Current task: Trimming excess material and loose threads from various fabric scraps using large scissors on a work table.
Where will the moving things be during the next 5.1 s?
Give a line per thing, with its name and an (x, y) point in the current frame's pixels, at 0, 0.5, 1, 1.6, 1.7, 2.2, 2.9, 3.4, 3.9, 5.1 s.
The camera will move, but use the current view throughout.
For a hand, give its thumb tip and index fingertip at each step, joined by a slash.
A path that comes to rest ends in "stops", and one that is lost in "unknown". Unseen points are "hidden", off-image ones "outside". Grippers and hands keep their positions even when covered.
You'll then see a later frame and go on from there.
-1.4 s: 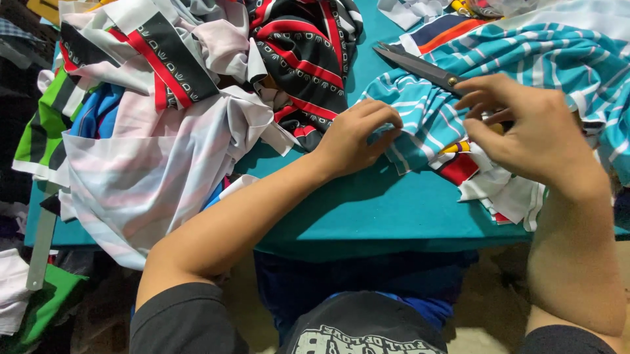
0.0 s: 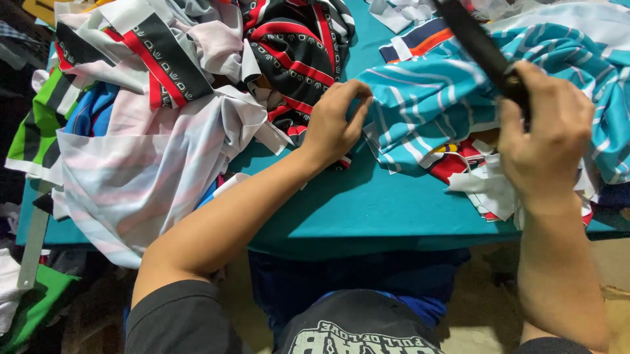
large black scissors: (497, 67) (498, 117) (486, 130) (484, 131) (484, 132) (486, 140) (383, 154) (409, 169) (425, 164) (441, 154)
turquoise fabric with white stripes: (482, 87) (485, 89) (491, 85) (496, 83) (496, 82) (474, 91) (468, 90) stops
white fabric strip: hidden (523, 217) hidden hidden hidden (474, 221) (379, 252) (392, 257) (397, 244) (387, 212)
left hand: (369, 102)/(369, 97) (367, 99)/(361, 72) (352, 72)/(348, 71) (384, 129)/(389, 123) (379, 117)/(385, 108) (385, 185)/(375, 166) (393, 244)/(369, 251) (403, 256)/(388, 273) (396, 240)/(393, 209) (379, 212)/(391, 210)
right hand: (506, 99)/(521, 66) (477, 146)/(509, 123) (489, 152)/(497, 142) (481, 151)/(499, 142) (484, 153)/(501, 141) (459, 163)/(461, 149) (387, 183)/(384, 153) (410, 189)/(403, 173) (421, 183)/(416, 174) (432, 173)/(435, 161)

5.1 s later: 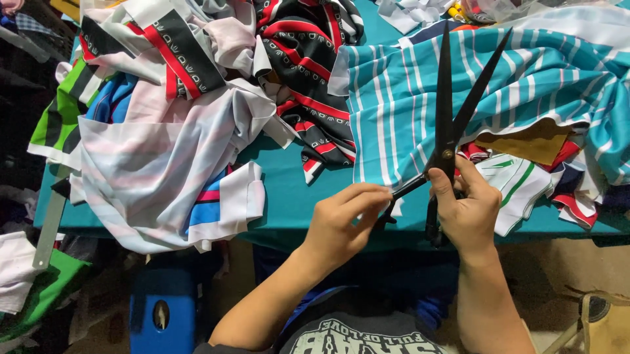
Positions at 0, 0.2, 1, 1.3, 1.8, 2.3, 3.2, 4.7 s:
large black scissors: (445, 148) (455, 145) (462, 144) (462, 143) (462, 143) (446, 145) (458, 146) (452, 148)
white fabric strip: (390, 202) (361, 192) (358, 182) (358, 182) (386, 204) (371, 199) (367, 199) (366, 202)
left hand: (382, 202)/(393, 199) (347, 181)/(353, 170) (349, 173)/(345, 155) (344, 171)/(338, 148) (378, 198)/(385, 187) (375, 202)/(369, 185) (367, 211)/(370, 192) (370, 199)/(375, 177)
right hand: (435, 167)/(439, 156) (444, 164)/(444, 153) (451, 161)/(452, 147) (451, 160)/(451, 149) (449, 162)/(451, 153) (431, 166)/(434, 156) (446, 166)/(443, 157) (438, 169)/(435, 162)

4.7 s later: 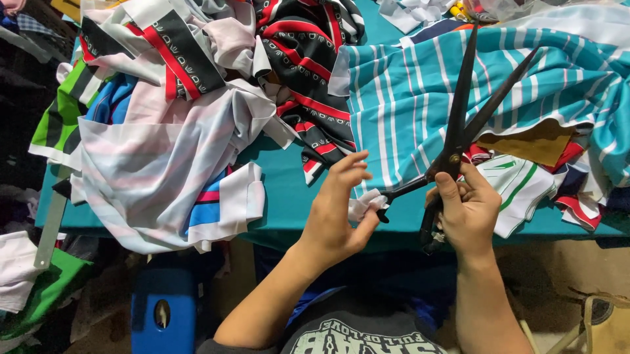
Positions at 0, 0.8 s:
left hand: (371, 202)/(376, 180) (358, 216)/(367, 193)
right hand: (440, 171)/(436, 163) (448, 169)/(445, 173)

